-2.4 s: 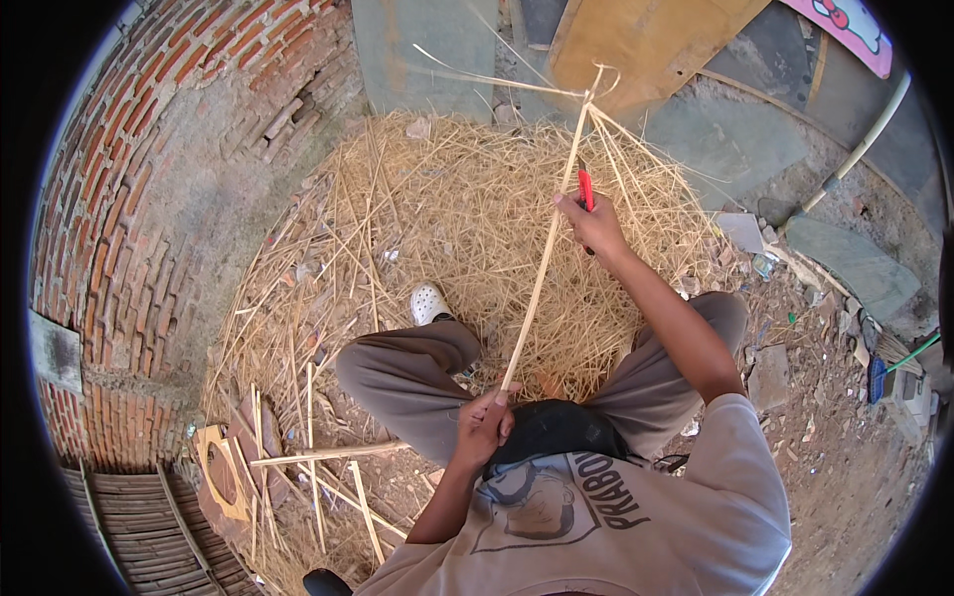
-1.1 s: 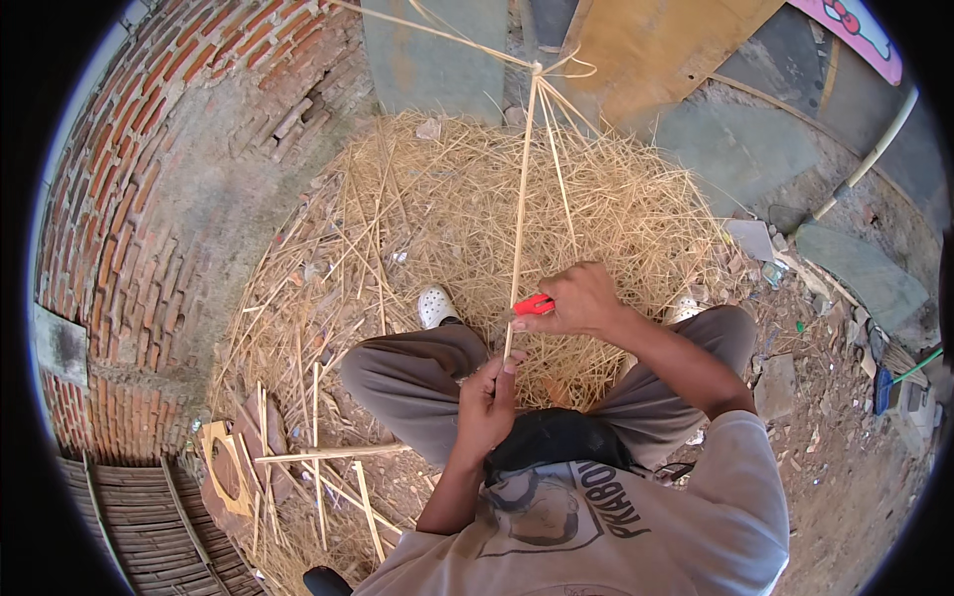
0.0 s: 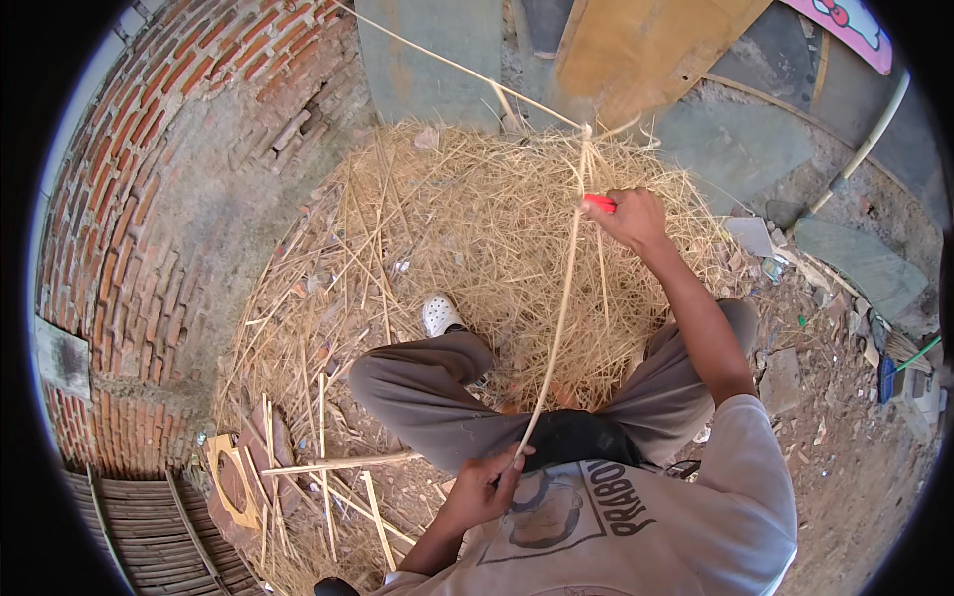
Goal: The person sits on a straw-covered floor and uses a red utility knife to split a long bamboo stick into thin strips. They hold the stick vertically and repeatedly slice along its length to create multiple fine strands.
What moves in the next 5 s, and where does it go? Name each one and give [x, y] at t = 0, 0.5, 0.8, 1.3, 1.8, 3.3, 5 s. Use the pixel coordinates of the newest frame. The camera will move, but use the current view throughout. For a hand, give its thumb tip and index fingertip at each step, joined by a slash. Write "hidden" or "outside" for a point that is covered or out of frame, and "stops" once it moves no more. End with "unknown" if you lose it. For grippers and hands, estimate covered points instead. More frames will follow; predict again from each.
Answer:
long bamboo stick with split strands: [565, 298] [540, 274] [539, 281] [567, 311] [535, 304] [533, 251] [509, 243]
red utility knife: [601, 204] [566, 253] [567, 247] [606, 208] [600, 197] [557, 289] [542, 322]
left hand: [523, 464]/[531, 452] [505, 437]/[518, 433] [510, 440]/[519, 431] [509, 471]/[518, 461] [490, 439]/[506, 442] [527, 400]/[537, 410] [514, 390]/[509, 352]
right hand: [579, 204]/[615, 216] [544, 267]/[584, 267] [543, 260]/[584, 261] [580, 210]/[617, 231] [587, 189]/[618, 230] [531, 311]/[570, 291] [525, 342]/[565, 315]

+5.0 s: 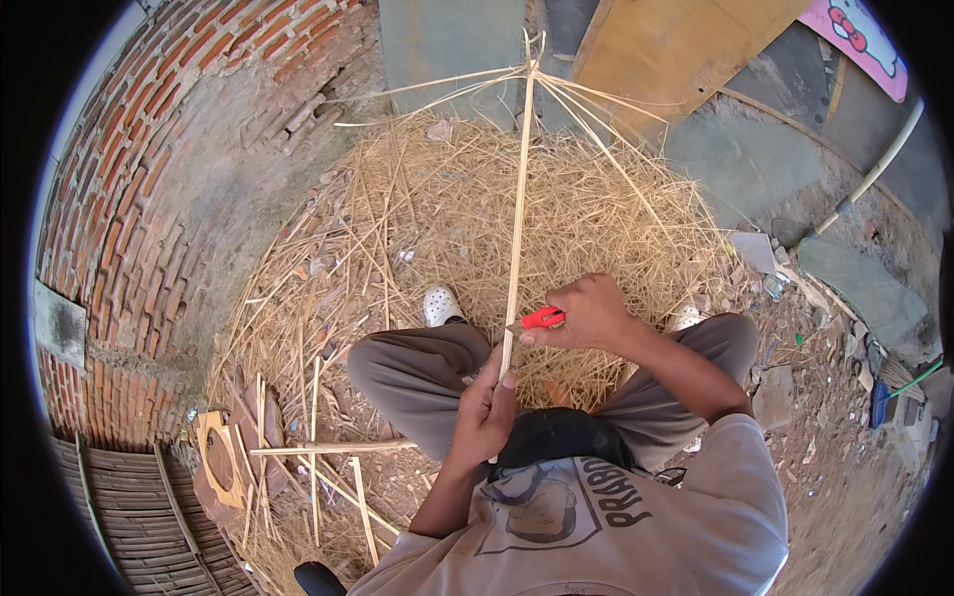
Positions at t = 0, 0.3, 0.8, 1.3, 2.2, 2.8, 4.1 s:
long bamboo stick with split strands: [517, 238] [536, 245] [542, 256] [563, 289] [550, 269] [551, 283] [549, 294]
red utility knife: [544, 319] [554, 286] [564, 267] [596, 218] [596, 219] [597, 227] [584, 235]
left hand: [512, 383]/[509, 346] [516, 399]/[514, 362] [516, 409]/[517, 376] [520, 445]/[524, 415] [506, 431]/[507, 401] [536, 376]/[544, 354] [525, 397]/[525, 399]
right hand: [525, 337]/[566, 313] [528, 312]/[570, 296] [539, 276]/[580, 272] [571, 223]/[607, 233] [562, 224]/[568, 240] [562, 232]/[567, 245] [558, 245]/[596, 249]

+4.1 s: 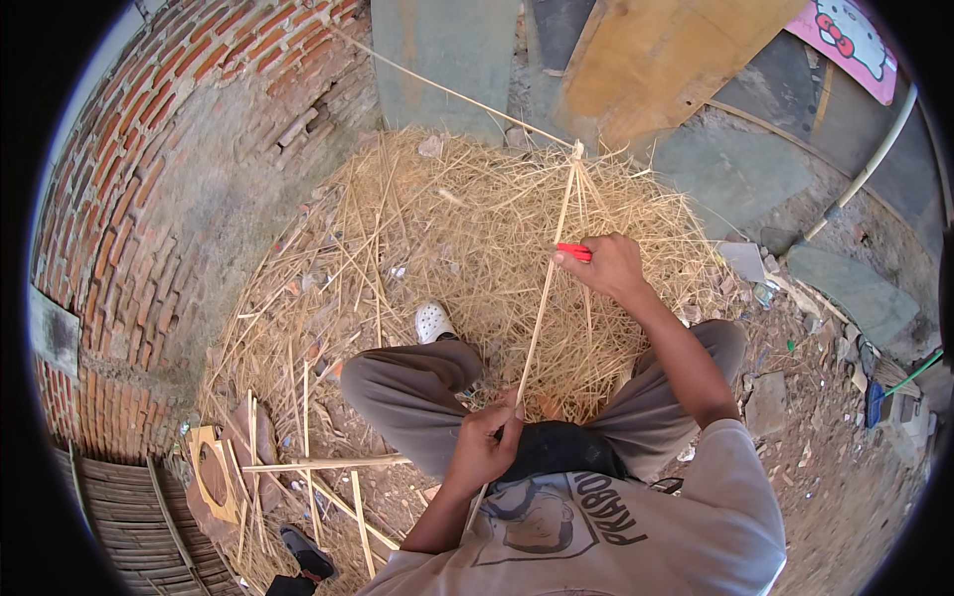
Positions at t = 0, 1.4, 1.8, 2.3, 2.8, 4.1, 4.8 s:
long bamboo stick with split strands: [541, 310] [520, 311] [535, 321] [549, 338] [516, 330] [542, 246] [536, 253]
red utility knife: [575, 252] [543, 299] [569, 260] [593, 233] [566, 262] [568, 274] [558, 276]
left hand: [519, 411]/[519, 414] [504, 425]/[499, 431] [512, 434]/[511, 434] [512, 459]/[510, 456] [507, 406]/[512, 399] [528, 355]/[532, 336] [513, 366]/[512, 364]
right hand: [549, 262]/[587, 265] [524, 320]/[560, 302] [549, 269]/[585, 269] [571, 241]/[603, 250] [546, 262]/[573, 287] [537, 281]/[551, 284] [535, 289]/[577, 283]

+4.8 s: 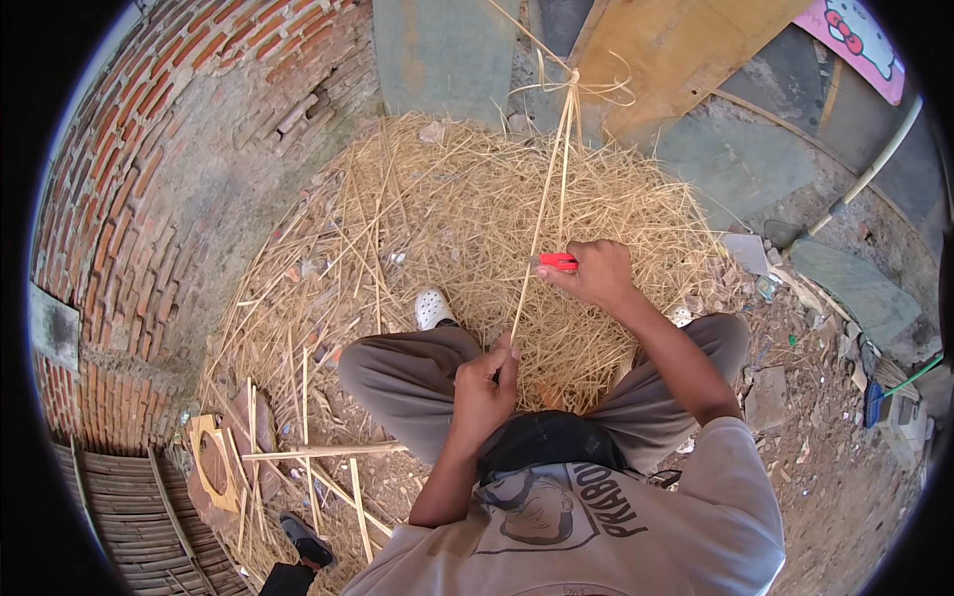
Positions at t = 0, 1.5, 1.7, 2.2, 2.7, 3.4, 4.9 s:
long bamboo stick with split strands: [537, 238] [561, 327] [520, 296] [521, 254] [512, 261] [529, 284] [550, 273]
red utility knife: [559, 262] [628, 204] [573, 247] [541, 293] [519, 335] [555, 265] [588, 236]
left hand: [512, 354]/[511, 351] [502, 452]/[496, 465] [489, 432]/[487, 441] [500, 387]/[505, 388] [492, 403]/[489, 412] [493, 424]/[497, 407] [520, 387]/[528, 370]
right hand: [535, 275]/[578, 269] [608, 197]/[638, 220] [550, 249]/[586, 266] [517, 318]/[560, 302] [504, 347]/[547, 328] [528, 283]/[570, 283] [553, 242]/[559, 258]

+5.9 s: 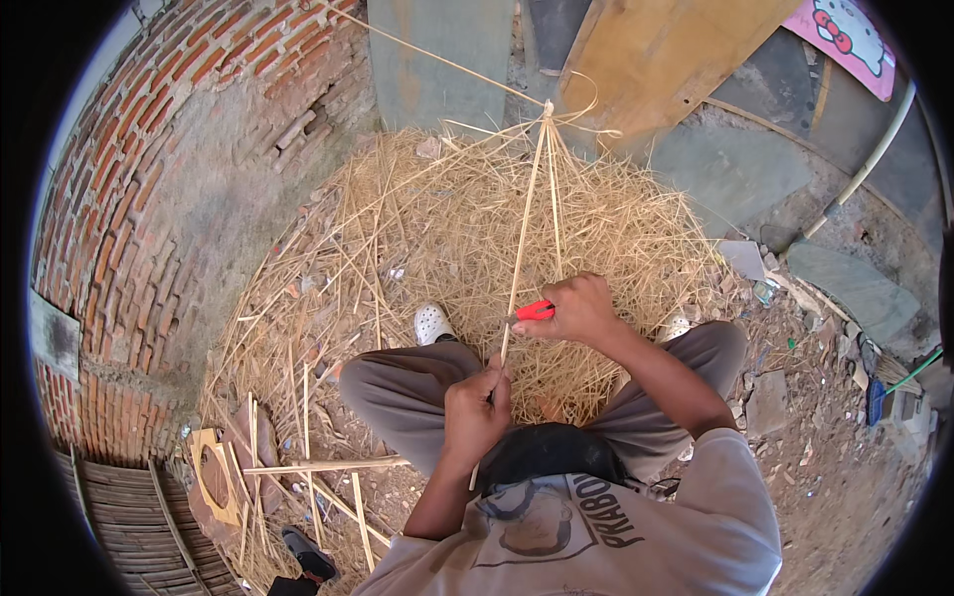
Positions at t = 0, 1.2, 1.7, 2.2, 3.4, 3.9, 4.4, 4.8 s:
long bamboo stick with split strands: [516, 280] [507, 312] [509, 296] [511, 301] [508, 310] [513, 330] [537, 339] [509, 310]
red utility knife: [537, 311] [583, 241] [537, 314] [543, 297] [529, 334] [542, 300] [591, 231] [533, 318]
left hand: [505, 374]/[505, 374] [482, 432]/[489, 434] [502, 392]/[507, 378] [501, 392]/[505, 374] [494, 422]/[500, 421] [503, 418]/[512, 399] [501, 453]/[511, 440] [488, 428]/[490, 430]
right hand: [517, 335]/[560, 313] [558, 242]/[597, 265] [514, 340]/[557, 322] [521, 315]/[563, 296] [506, 351]/[551, 335] [522, 306]/[563, 307] [567, 227]/[603, 255] [510, 344]/[551, 320]

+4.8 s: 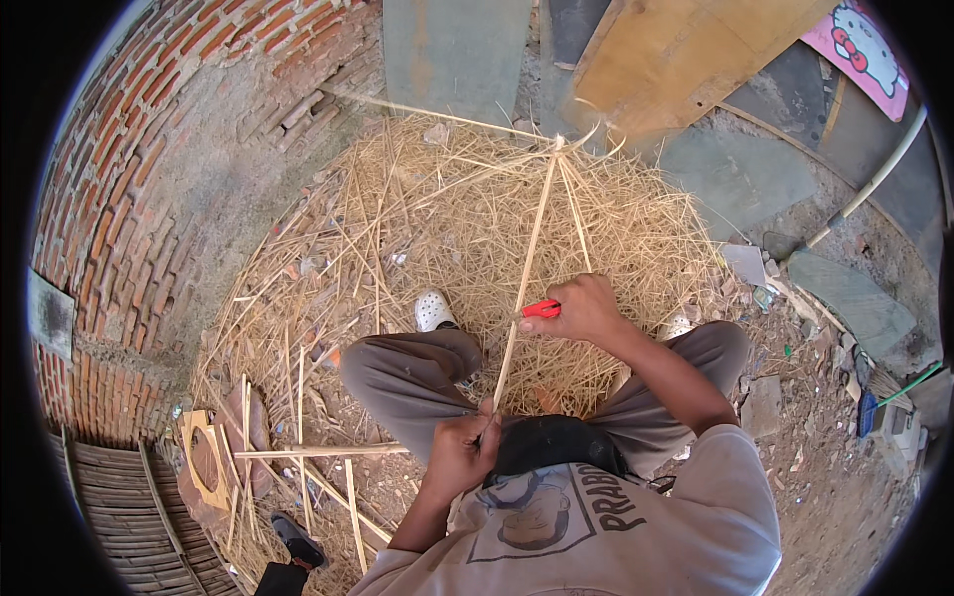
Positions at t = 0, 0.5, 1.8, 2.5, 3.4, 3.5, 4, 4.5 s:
long bamboo stick with split strands: [520, 301] [547, 328] [520, 286] [525, 279] [544, 318] [535, 317] [523, 287] [534, 301]
red utility knife: [543, 310] [592, 226] [538, 339] [548, 308] [613, 222] [606, 231] [544, 301] [570, 248]
left hand: [494, 419]/[496, 421] [503, 438]/[500, 443] [502, 378]/[501, 353] [503, 378]/[499, 391] [499, 419]/[500, 428] [502, 406]/[504, 418] [505, 379]/[514, 372] [508, 392]/[504, 409]
right hand: [519, 335]/[560, 313] [564, 229]/[598, 254] [521, 349]/[563, 334] [526, 323]/[567, 303] [615, 187]/[626, 232] [610, 196]/[615, 245] [524, 320]/[567, 308] [546, 257]/[587, 264]

